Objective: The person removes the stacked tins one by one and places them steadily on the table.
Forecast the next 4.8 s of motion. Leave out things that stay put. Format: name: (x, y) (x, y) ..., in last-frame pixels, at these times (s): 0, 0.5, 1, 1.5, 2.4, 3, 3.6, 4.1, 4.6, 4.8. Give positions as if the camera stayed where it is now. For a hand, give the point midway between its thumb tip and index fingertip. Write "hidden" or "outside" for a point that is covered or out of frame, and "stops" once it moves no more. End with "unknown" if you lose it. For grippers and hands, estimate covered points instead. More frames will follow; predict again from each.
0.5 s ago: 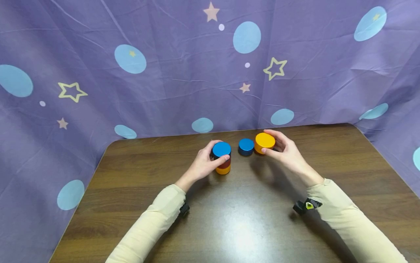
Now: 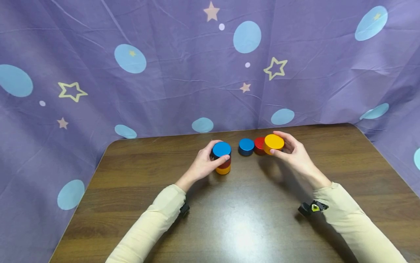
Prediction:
yellow round tin: (274, 144) (284, 146) (294, 148) (297, 147) (294, 145) stops
right hand: (267, 142) (277, 143) (286, 146) (290, 144) (288, 142) (288, 142) (288, 140) (289, 135) (282, 137) (279, 139)

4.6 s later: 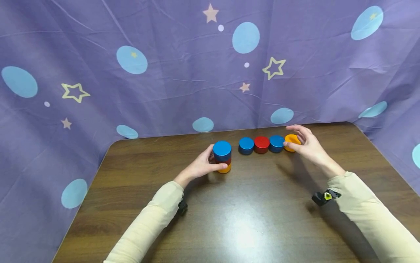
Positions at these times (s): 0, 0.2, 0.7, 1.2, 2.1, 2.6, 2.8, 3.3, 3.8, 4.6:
blue round tin: (222, 150) (222, 150) (222, 150) (222, 150) (222, 150) (222, 151) (222, 151) (232, 149) (250, 146) (280, 145)
right hand: (281, 136) (278, 138) (274, 139) (257, 146) (222, 148) (217, 148) (218, 149) (228, 147) (247, 144) (275, 143)

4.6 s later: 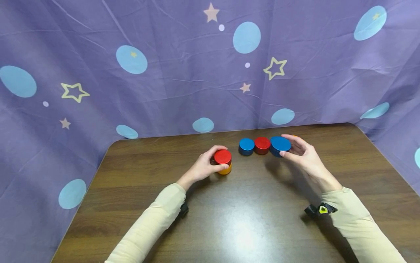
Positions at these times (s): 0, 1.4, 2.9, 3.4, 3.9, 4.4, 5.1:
blue round tin: (281, 146) (315, 144) (310, 143) stops
right hand: (276, 144) (309, 142) (304, 139) (305, 139) (309, 136) (308, 132) (287, 141)

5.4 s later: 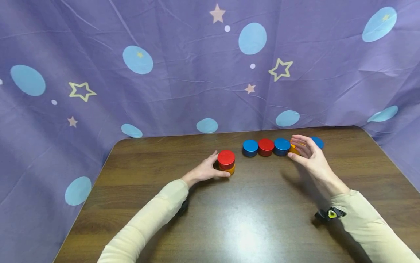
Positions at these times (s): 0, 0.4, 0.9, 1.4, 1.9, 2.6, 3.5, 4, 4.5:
red round tin: (226, 159) (226, 159) (226, 159) (226, 159) (226, 160) (233, 159) (253, 158) (267, 157) (280, 156)
right hand: (285, 145) (271, 151) (246, 158) (227, 158) (224, 158) (229, 157) (250, 155) (264, 154) (277, 154)

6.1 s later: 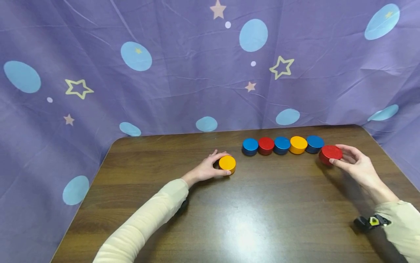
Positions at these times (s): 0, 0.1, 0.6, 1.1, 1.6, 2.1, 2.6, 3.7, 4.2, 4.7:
red round tin: (331, 155) (333, 154) (336, 150) (334, 145) stops
yellow round tin: (227, 164) (227, 165) (227, 164) (227, 164) (227, 164) (227, 164) (227, 164) (224, 149) (227, 146) (234, 146)
left hand: (225, 164) (225, 164) (225, 164) (225, 164) (225, 164) (225, 164) (225, 164) (222, 148) (226, 144) (232, 144)
right hand: (329, 153) (330, 153) (333, 148) (331, 143) (327, 142) (328, 139) (337, 143) (334, 141) (328, 151) (321, 157)

